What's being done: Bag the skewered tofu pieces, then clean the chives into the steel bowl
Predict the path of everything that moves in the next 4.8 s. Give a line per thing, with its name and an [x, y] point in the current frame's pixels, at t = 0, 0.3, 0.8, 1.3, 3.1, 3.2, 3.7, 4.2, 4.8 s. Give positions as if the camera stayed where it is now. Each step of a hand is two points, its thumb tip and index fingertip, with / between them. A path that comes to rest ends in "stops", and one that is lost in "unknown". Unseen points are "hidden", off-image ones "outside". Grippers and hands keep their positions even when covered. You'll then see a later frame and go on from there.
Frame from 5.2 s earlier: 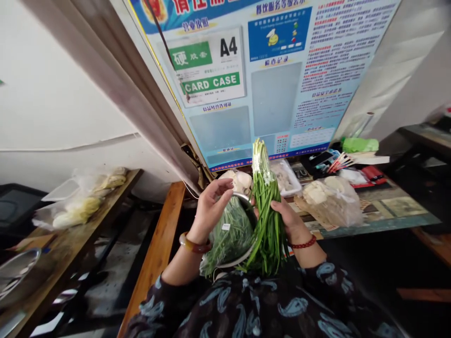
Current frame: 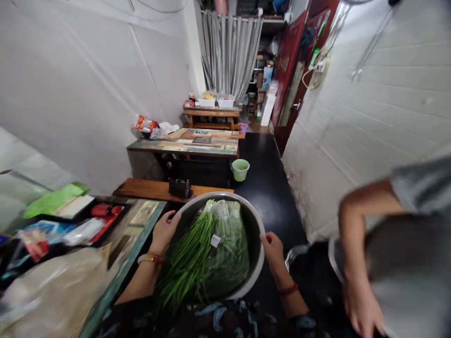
right hand: [262, 234]/[262, 241] [272, 174]/[272, 180] [281, 135]/[282, 140] [263, 121]/[264, 125] [244, 120]/[245, 121] [241, 120]/[243, 121] [221, 124]/[222, 125] [223, 124]/[223, 126] [216, 128]/[215, 128]

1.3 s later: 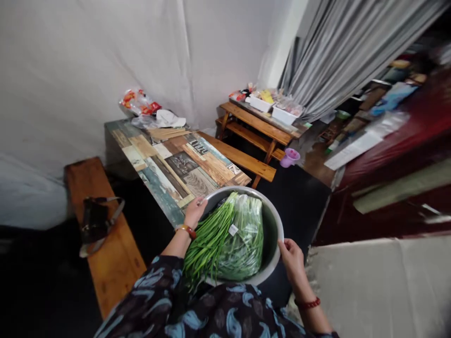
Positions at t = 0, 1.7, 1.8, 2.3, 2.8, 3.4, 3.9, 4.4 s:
left hand: [210, 198]/[208, 198] [225, 232]/[214, 247] [222, 223]/[213, 237] [215, 191]/[216, 201] [225, 179]/[220, 191] [208, 174]/[204, 182] [199, 175]/[195, 183] [199, 150]/[199, 151]
right hand: [280, 239]/[279, 245] [258, 179]/[261, 182] [255, 175]/[258, 178] [226, 155]/[227, 157] [227, 157]/[227, 158] [213, 157]/[213, 156] [204, 157]/[204, 161] [204, 155]/[202, 160]

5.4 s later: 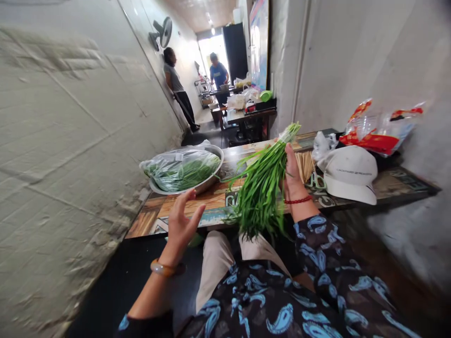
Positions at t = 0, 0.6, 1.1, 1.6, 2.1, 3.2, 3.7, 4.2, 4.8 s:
left hand: [205, 205]/[197, 190] [250, 177]/[256, 173] [238, 170]/[237, 167] [233, 164]/[236, 168] [239, 169]/[234, 163] [236, 166]/[236, 164] [240, 167]/[234, 160] [235, 164]/[234, 161] [243, 170]/[240, 169]
right hand: [286, 143]/[272, 142] [237, 145]/[235, 146] [248, 177]/[249, 166] [237, 176]/[235, 176] [233, 160]/[235, 156] [250, 155]/[252, 158] [239, 158]/[240, 159] [243, 160]/[235, 161] [240, 162]/[239, 160]

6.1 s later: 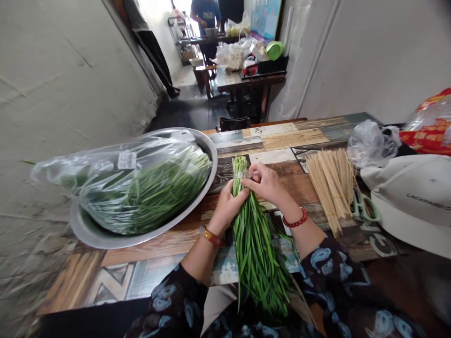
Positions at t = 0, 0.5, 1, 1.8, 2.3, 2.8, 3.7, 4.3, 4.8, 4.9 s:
left hand: [250, 187]/[247, 183] [249, 188]/[245, 186] [249, 188]/[244, 182] [240, 187]/[249, 185] unknown
right hand: [243, 179]/[250, 177] [277, 156]/[277, 164] [246, 172]/[251, 183] [251, 170]/[249, 172] [253, 171]/[250, 177] [255, 164]/[253, 169] [250, 176]/[249, 179] [268, 160]/[266, 166] [236, 182]/[232, 184] [237, 180]/[234, 186]

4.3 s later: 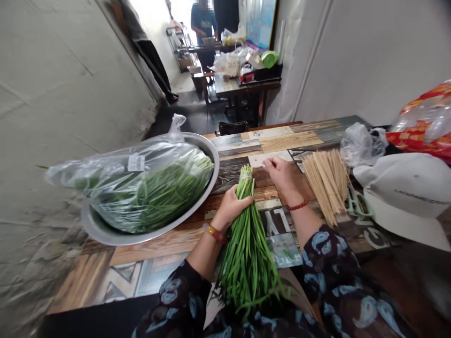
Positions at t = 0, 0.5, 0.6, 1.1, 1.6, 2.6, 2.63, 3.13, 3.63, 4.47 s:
left hand: [255, 197]/[251, 192] [246, 187]/[241, 178] [247, 188]/[242, 177] [243, 187]/[241, 173] [244, 186]/[237, 173] [252, 165]/[253, 164] [252, 164]/[253, 164] [252, 163]/[250, 164] [251, 153]/[248, 150] [254, 159]/[251, 164]
right hand: [266, 160]/[265, 165] [237, 180]/[233, 183] [238, 179]/[236, 185] [244, 174]/[236, 179] [236, 179]/[230, 180] [250, 173]/[248, 163] [249, 173]/[247, 162] [245, 174]/[246, 163] [254, 174]/[250, 166] unknown

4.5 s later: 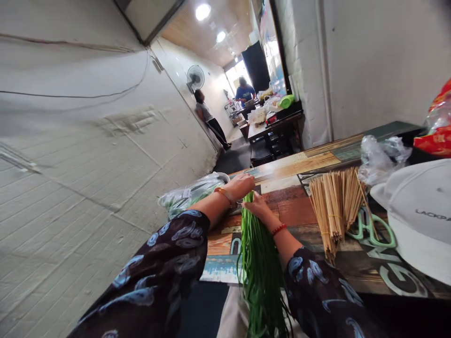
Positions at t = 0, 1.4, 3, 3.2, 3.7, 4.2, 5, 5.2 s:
left hand: [250, 187]/[250, 191] [241, 191]/[242, 193] [242, 185]/[246, 183] [242, 186]/[247, 184] [241, 186]/[245, 187] [245, 189]/[248, 187] [244, 188]/[244, 190] [247, 188]/[250, 189]

